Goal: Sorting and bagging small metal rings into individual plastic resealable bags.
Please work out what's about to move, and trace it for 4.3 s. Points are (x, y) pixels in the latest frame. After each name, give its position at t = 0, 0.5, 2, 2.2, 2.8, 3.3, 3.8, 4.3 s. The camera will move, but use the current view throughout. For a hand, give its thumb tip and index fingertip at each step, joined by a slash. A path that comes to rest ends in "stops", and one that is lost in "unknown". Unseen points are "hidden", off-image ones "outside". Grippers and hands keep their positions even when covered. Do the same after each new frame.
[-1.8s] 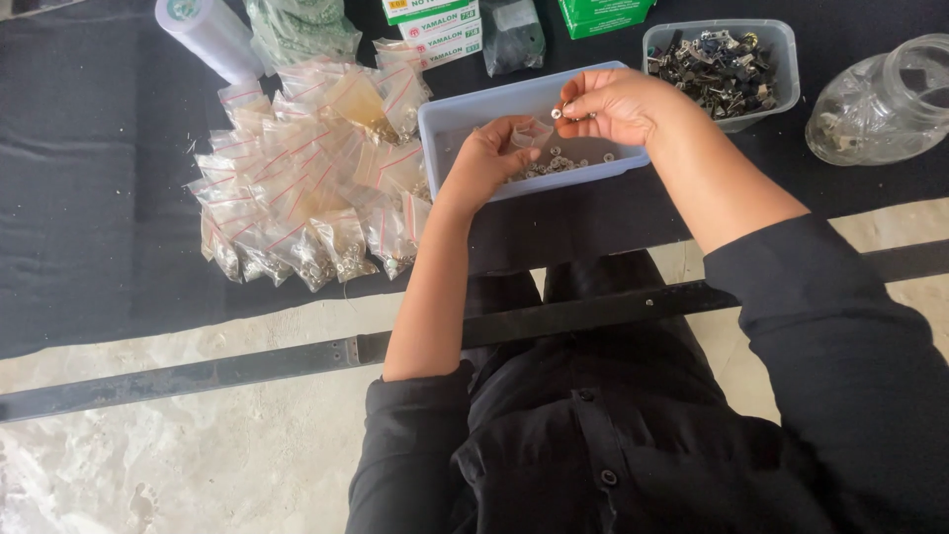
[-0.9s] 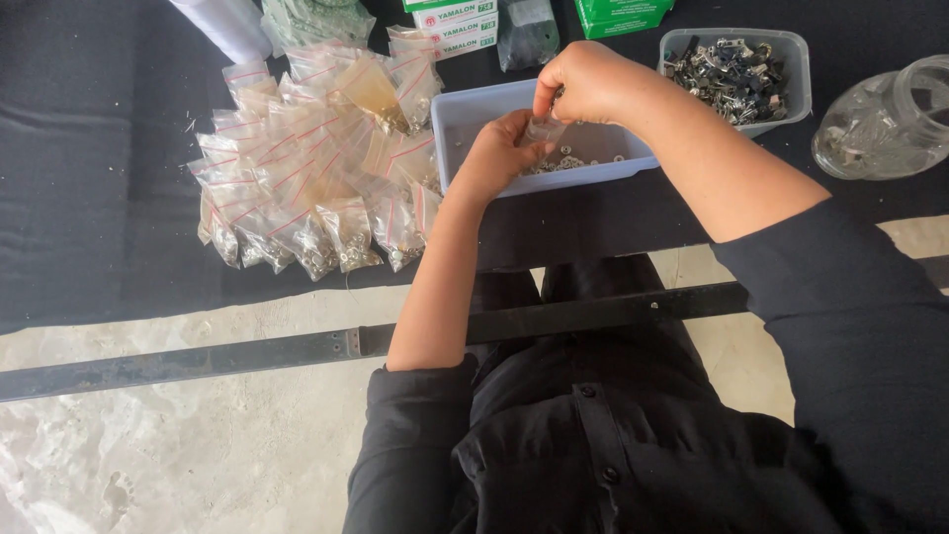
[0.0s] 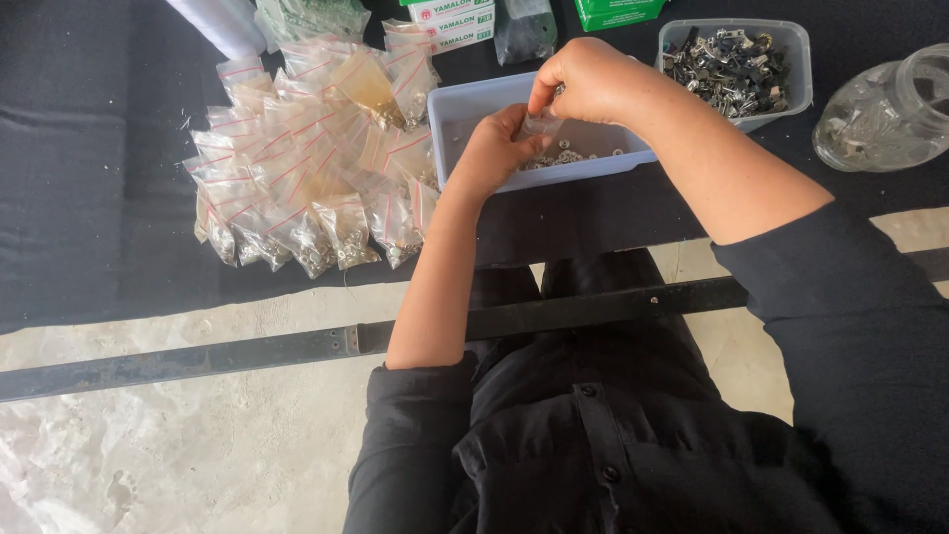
right hand: (560, 111)/(533, 118) (554, 112)/(532, 122) (551, 162)/(557, 159) (561, 160)/(562, 165) (570, 104)/(560, 103) (552, 111)/(539, 102) (555, 107)/(535, 112) (548, 109)/(534, 114)

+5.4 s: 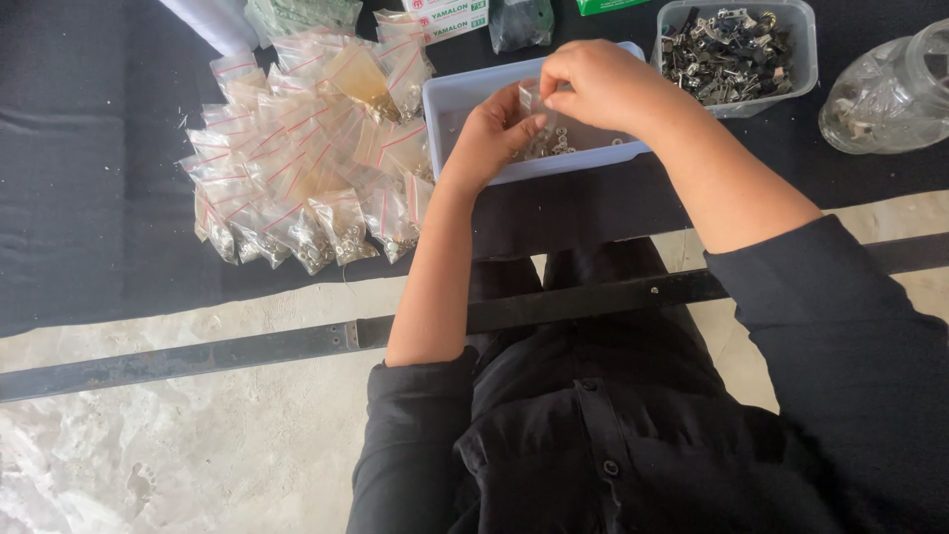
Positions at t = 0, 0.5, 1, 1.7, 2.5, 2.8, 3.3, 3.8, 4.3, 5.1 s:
small zip bag of metal rings: (537, 113) (538, 103) (560, 187) (373, 241) (385, 190) (384, 185) (383, 202) stops
left hand: (545, 116)/(544, 89) (555, 123)/(568, 118) (565, 215)/(574, 203) (374, 247)/(386, 236) (375, 212)/(382, 203) (384, 215)/(356, 193) (455, 261)/(411, 232) (450, 260)/(407, 226) (276, 259)/(254, 249) (248, 249)/(246, 254)
right hand: (553, 98)/(552, 102) (551, 93)/(554, 35) (586, 175)/(583, 166) (590, 256)/(584, 246) (590, 260)/(581, 257) (589, 265)/(580, 262) (584, 267)/(577, 266) (583, 270)/(576, 268) (583, 271)/(574, 270) (580, 275)/(570, 273)

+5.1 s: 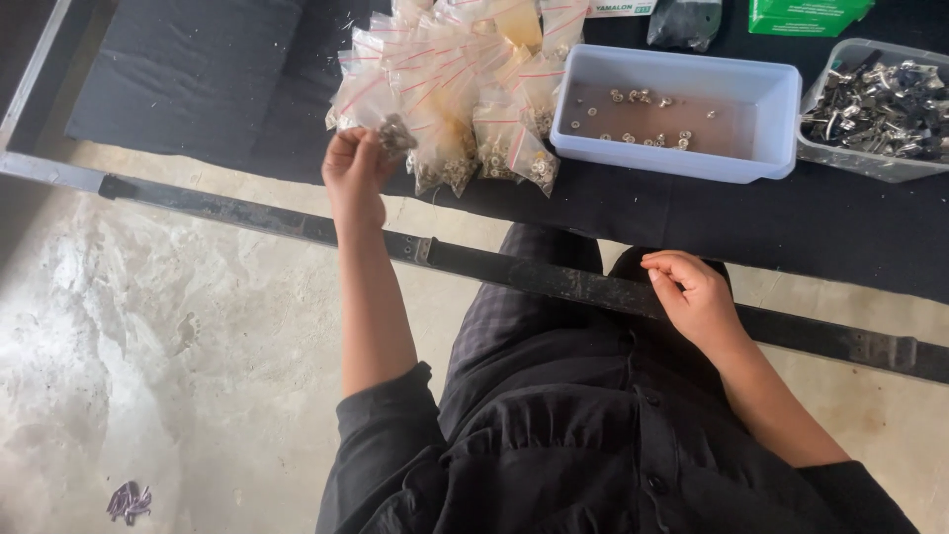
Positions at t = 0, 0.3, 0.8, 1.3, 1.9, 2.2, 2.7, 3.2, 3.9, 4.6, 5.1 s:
small zip bag of metal rings: (380, 131) (571, 181) (653, 272) (653, 276) (674, 222) (687, 220) (669, 226) (663, 246) (654, 242) (665, 257) (663, 255)
small zip bag of metal parts: (417, 158) (417, 158) (400, 164) (391, 151) stops
left hand: (376, 132)/(373, 135) (559, 186)/(552, 184) (441, 176)/(434, 145) (352, 142)/(351, 115) (607, 207)/(611, 158) (670, 231)/(672, 232) (661, 242)/(657, 240) (663, 242)/(666, 249) (666, 251)/(657, 242) (661, 261)/(661, 259) (665, 254)/(671, 253)
right hand: (652, 271)/(643, 265) (665, 248)/(664, 220) (684, 241)/(678, 237) (687, 246)/(680, 246) (691, 200)/(679, 202) (725, 202)/(726, 181) (681, 235)/(686, 215) (677, 250)/(680, 239) (673, 243)/(674, 230) (670, 271)/(677, 272) (677, 264)/(673, 257)

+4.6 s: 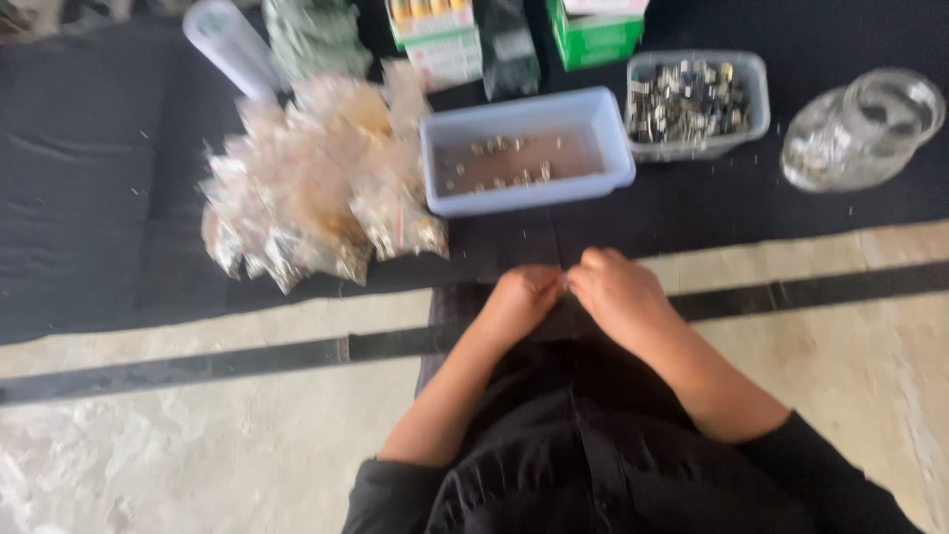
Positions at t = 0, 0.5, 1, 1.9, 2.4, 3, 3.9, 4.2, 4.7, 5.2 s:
small zip bag of metal rings: (565, 282) (562, 281) (565, 285) (560, 289) (536, 307) (552, 301) (543, 302) stops
left hand: (565, 285)/(565, 283) (564, 279)/(570, 276) (573, 276)/(582, 269) (567, 269)/(583, 280) (543, 307)/(566, 280) (551, 315)/(573, 286) (545, 314)/(566, 288) (539, 310)/(564, 292) stops
right hand: (576, 291)/(582, 290) (579, 283)/(574, 278) (581, 279)/(576, 275) (580, 283)/(559, 281) (549, 298)/(532, 300) (503, 148)/(497, 143) (496, 194)/(497, 195) (502, 164)/(488, 167) (542, 168)/(528, 169) (537, 192)/(554, 172)

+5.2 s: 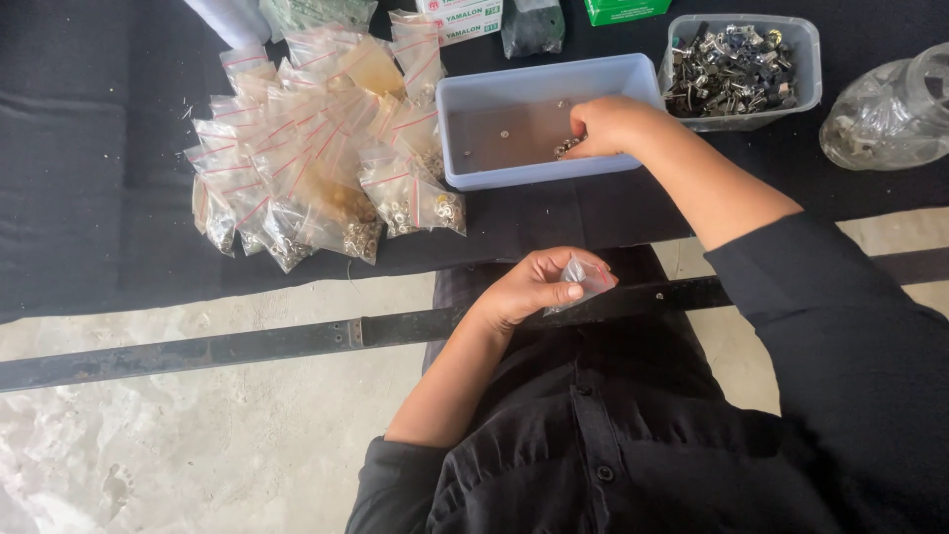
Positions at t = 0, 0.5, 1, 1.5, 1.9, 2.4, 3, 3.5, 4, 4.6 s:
small zip bag of metal rings: (584, 282) (583, 280) (521, 104) (540, 111) stops
left hand: (581, 292)/(604, 271) (583, 289)/(603, 266) (537, 112)/(527, 84) (551, 126)/(538, 96) (555, 131)/(543, 98) (553, 128)/(546, 101) (552, 128)/(545, 106) (553, 127)/(543, 110) (555, 128)/(543, 98) (551, 128)/(540, 100)
right hand: (564, 161)/(581, 139) (573, 152)/(562, 157) (571, 119)/(573, 112) (584, 112)/(576, 105) (587, 88)/(558, 91) (572, 91)/(543, 100) (551, 94)/(539, 101) (558, 87)/(531, 99) (583, 90)/(563, 97) (554, 159)/(563, 155)

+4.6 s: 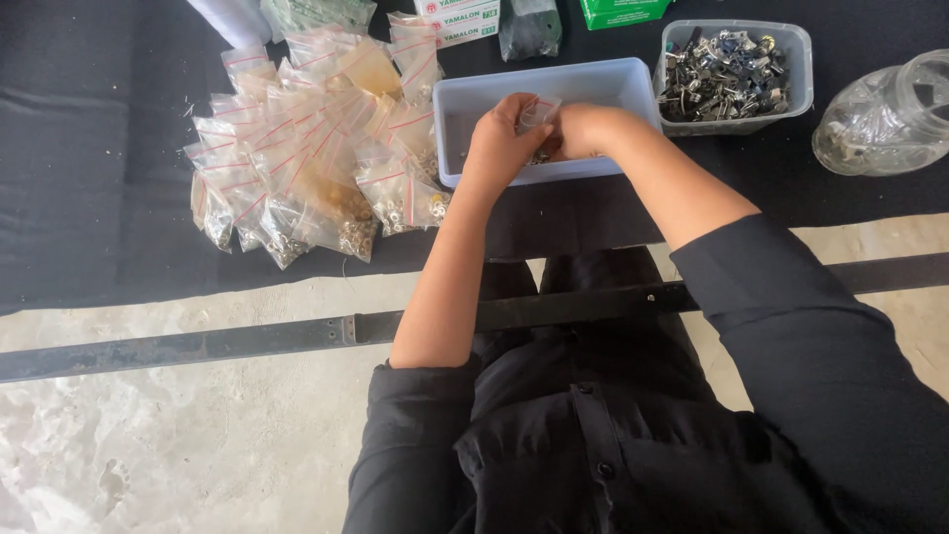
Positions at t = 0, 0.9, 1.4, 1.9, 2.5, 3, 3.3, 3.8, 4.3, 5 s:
small zip bag of metal rings: (537, 114) (538, 112) (538, 111) (537, 111) (532, 112) (573, 167) (558, 217) (587, 274) (509, 303) (331, 230)
left hand: (545, 128)/(535, 101) (549, 129)/(538, 101) (546, 128)/(538, 101) (548, 128)/(538, 99) (543, 109)/(543, 92) (568, 174)/(560, 111) (569, 212)/(578, 196) (611, 298)/(609, 275) (517, 307)/(526, 290) (335, 248)/(337, 233)
right hand: (549, 159)/(559, 155) (567, 93)/(546, 92) (556, 90)/(539, 91) (563, 89)/(544, 90) (587, 129)/(577, 123) (592, 201)/(577, 182) (560, 252)/(567, 229) (605, 239)/(603, 240) (589, 281)/(584, 267) (643, 259)/(637, 258)

